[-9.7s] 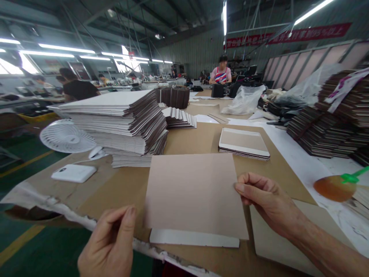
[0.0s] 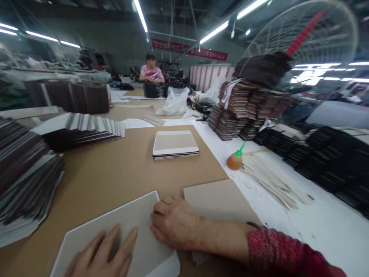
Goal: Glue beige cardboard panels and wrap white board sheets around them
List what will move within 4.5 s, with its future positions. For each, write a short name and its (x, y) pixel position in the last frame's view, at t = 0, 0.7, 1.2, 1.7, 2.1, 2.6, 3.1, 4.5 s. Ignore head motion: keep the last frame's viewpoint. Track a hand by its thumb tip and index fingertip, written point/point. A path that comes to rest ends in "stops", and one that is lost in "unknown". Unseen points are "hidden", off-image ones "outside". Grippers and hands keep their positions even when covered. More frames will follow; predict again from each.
beige cardboard panel: (112, 242) (123, 242) stops
amber glue bottle with green nozzle: (235, 162) (237, 162) (215, 165) (125, 197) (107, 201) (86, 204) (79, 203) (103, 193)
right hand: (153, 230)/(159, 224) (239, 163)/(246, 156) (211, 168)/(212, 162) (116, 215)/(119, 193) (86, 221)/(98, 202) (75, 218)/(82, 209) (66, 217)/(72, 209) (93, 200)/(92, 198)

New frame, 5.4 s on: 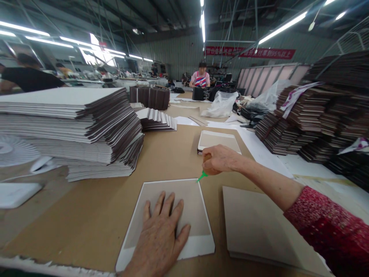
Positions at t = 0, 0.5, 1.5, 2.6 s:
amber glue bottle with green nozzle: (209, 163) (183, 165) (171, 166) (196, 166)
right hand: (206, 165)/(206, 163) (179, 167)/(179, 165) (172, 170)/(168, 166) (191, 167)/(192, 165)

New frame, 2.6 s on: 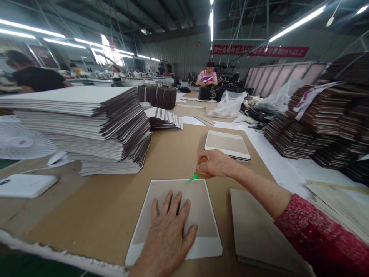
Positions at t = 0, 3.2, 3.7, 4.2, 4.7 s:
amber glue bottle with green nozzle: (203, 166) (276, 165) stops
white paper strip: hidden hidden outside (280, 217) (203, 234)
right hand: (200, 167)/(200, 166) outside outside (298, 229)/(295, 232) (218, 242)/(218, 243)

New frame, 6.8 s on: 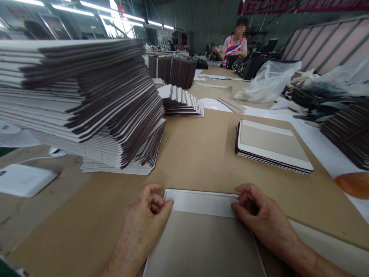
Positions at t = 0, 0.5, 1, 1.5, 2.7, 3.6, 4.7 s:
right hand: (236, 201)/(237, 193) (236, 202)/(236, 193) (237, 204)/(236, 192) (238, 205)/(237, 205) (248, 209)/(235, 201) (269, 231)/(253, 202) (268, 228)/(254, 198)

